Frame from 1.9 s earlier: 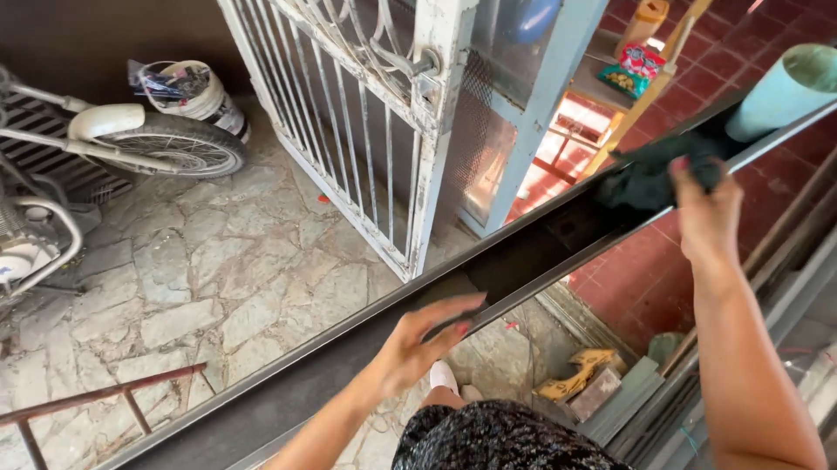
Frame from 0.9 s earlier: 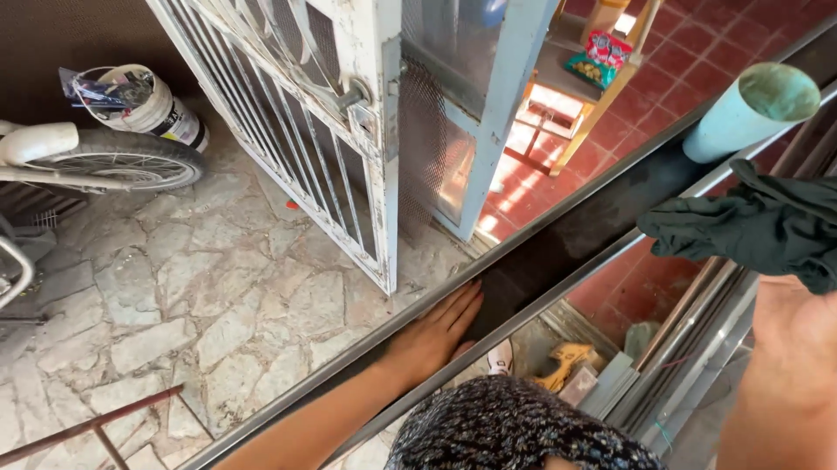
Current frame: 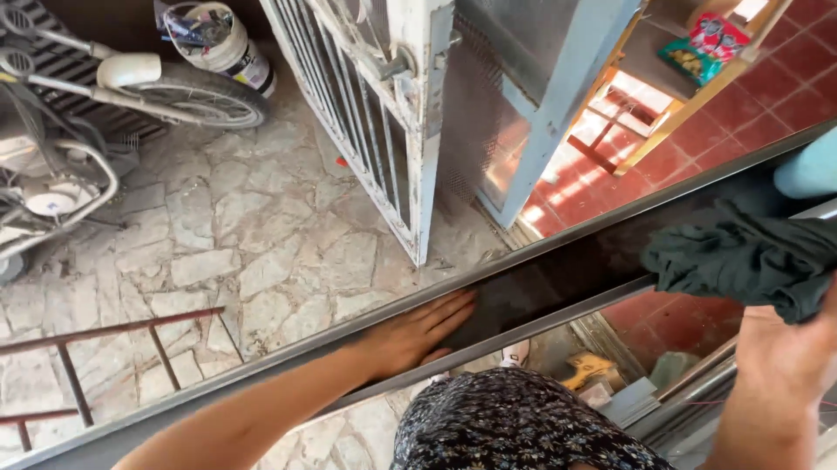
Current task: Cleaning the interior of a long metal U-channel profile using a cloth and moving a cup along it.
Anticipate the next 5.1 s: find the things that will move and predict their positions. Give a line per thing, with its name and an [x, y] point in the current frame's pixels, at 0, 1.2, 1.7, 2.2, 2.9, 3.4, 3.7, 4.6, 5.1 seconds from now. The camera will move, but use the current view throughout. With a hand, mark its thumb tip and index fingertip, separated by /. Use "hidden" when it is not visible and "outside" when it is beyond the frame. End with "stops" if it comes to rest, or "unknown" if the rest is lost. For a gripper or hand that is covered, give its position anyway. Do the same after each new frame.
dark green cloth: [745, 258] hidden [598, 251] [504, 283] [484, 300] [479, 297] [474, 299] [482, 296] [478, 293]
dark sandpaper sheet: [471, 317] [271, 397] [281, 402] [275, 392] [189, 435] [194, 430] [256, 406] [308, 385] [327, 373]
left hand: [458, 347]/[478, 304] [252, 435]/[281, 393] [268, 428]/[291, 394] [279, 414]/[292, 382] [194, 457]/[209, 417] [201, 453]/[219, 414] [254, 428]/[271, 392] [303, 408]/[321, 371] [319, 398]/[341, 362]

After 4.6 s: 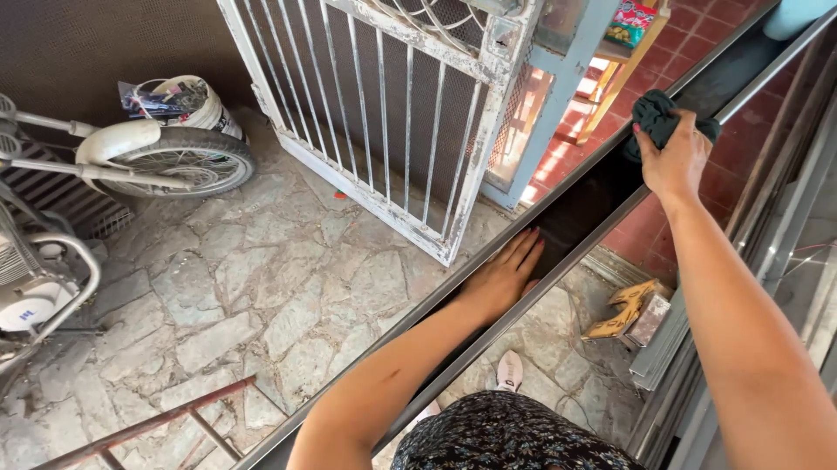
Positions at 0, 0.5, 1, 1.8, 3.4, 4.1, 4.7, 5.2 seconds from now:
dark sandpaper sheet: [538, 255] [550, 237] [564, 229] [568, 226] [403, 385] [388, 394] [419, 358] [559, 228]
left hand: [533, 285]/[536, 246] [544, 269]/[551, 232] [559, 255]/[565, 218] [558, 253]/[572, 216] [373, 413]/[407, 371] [369, 435]/[381, 388] [417, 394]/[429, 347] [538, 256]/[565, 225]

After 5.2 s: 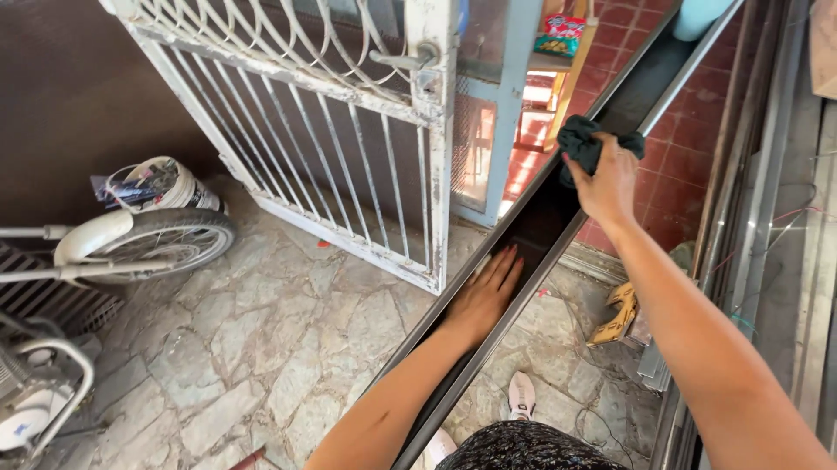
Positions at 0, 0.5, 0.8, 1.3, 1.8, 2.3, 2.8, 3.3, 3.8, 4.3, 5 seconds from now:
dark green cloth: [586, 141] [582, 145] [586, 149] [586, 144] [583, 144] [587, 137] [394, 328] outside outside outside [365, 465]
dark sandpaper sheet: [515, 266] [547, 214] [464, 331] [468, 326] [553, 208] [535, 232] [550, 239] stops
left hand: [501, 298]/[520, 263] [543, 246]/[553, 213] [449, 368]/[471, 330] [448, 357]/[474, 312] [567, 224]/[564, 194] [531, 261]/[536, 233] [372, 393]/[338, 340] outside outside outside outside/[391, 460]
right hand: [565, 162]/[594, 136] [564, 165]/[591, 139] [567, 167]/[595, 141] [571, 160]/[595, 138] [569, 163]/[594, 134] [581, 133]/[604, 123] [443, 302]/[402, 250] outside outside/[353, 464] [395, 454]/[367, 423] [477, 292]/[503, 264]

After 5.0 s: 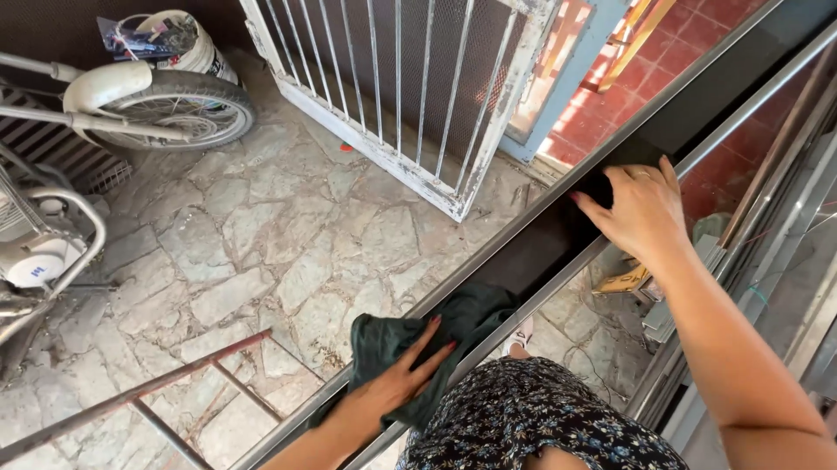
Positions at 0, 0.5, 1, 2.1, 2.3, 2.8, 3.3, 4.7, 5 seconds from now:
dark green cloth: [421, 346] [477, 290] [514, 258] [607, 165] [649, 136] [730, 55] [775, 13] [816, 10] [816, 10]
dark sandpaper sheet: [630, 159] [629, 157] [632, 151] [763, 185] [795, 225] [831, 271] [790, 282] outside outside
left hand: [419, 379]/[451, 345] [458, 315]/[514, 301] [491, 273]/[543, 272] [562, 201]/[617, 190] [624, 166]/[666, 154] [718, 102]/[760, 56] [763, 32]/outside outside outside
right hand: [574, 200]/[604, 177] [576, 194]/[593, 196] [596, 186]/[606, 186] outside outside outside outside outside outside

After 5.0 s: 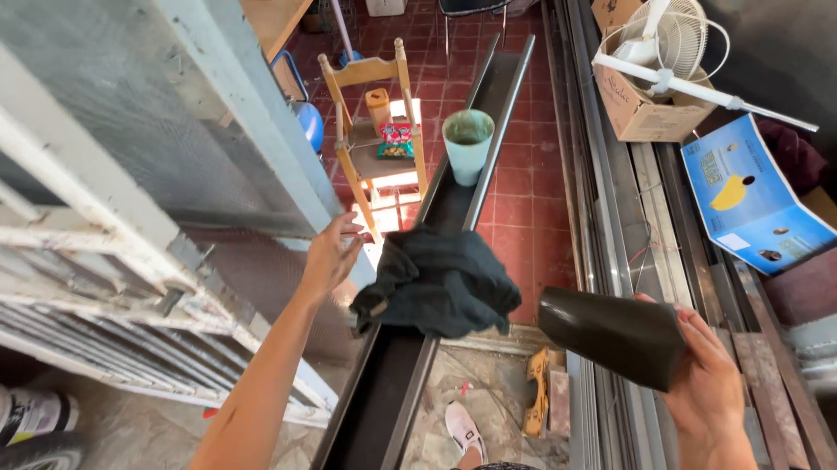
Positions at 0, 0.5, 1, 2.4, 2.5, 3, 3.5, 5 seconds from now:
dark sandpaper sheet: [612, 336] [560, 178] [498, 97] [465, 113] [466, 104] [471, 128] [472, 101] [470, 113]
left hand: [367, 236]/[359, 213] [470, 194]/[474, 152] [425, 184]/[422, 154] [470, 89]/[463, 100] [468, 77]/[462, 89] [473, 110]/[464, 120] [468, 90]/[455, 99] [447, 135]/[444, 111]
right hand: [678, 319]/[670, 317] [616, 145]/[617, 142] [506, 56]/[501, 60] [574, 181]/[564, 183] [571, 181]/[561, 184] [566, 184]/[556, 186] [567, 176]/[556, 178] [488, 102]/[473, 99]

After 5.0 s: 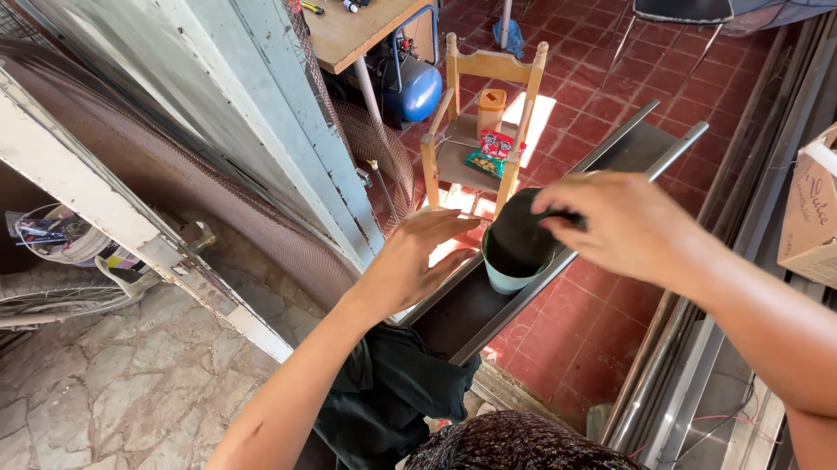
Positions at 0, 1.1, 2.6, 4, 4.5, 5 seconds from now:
dark green cloth: [390, 392] [390, 392] [390, 392] [390, 392] [390, 392] [385, 373]
dark sandpaper sheet: [521, 232] [321, 351] outside outside outside outside
left hand: [469, 254]/[480, 225] outside/[130, 436] outside outside outside outside
right hand: [550, 231]/[534, 215] [339, 366]/[332, 342] outside outside outside [320, 394]/[373, 370]

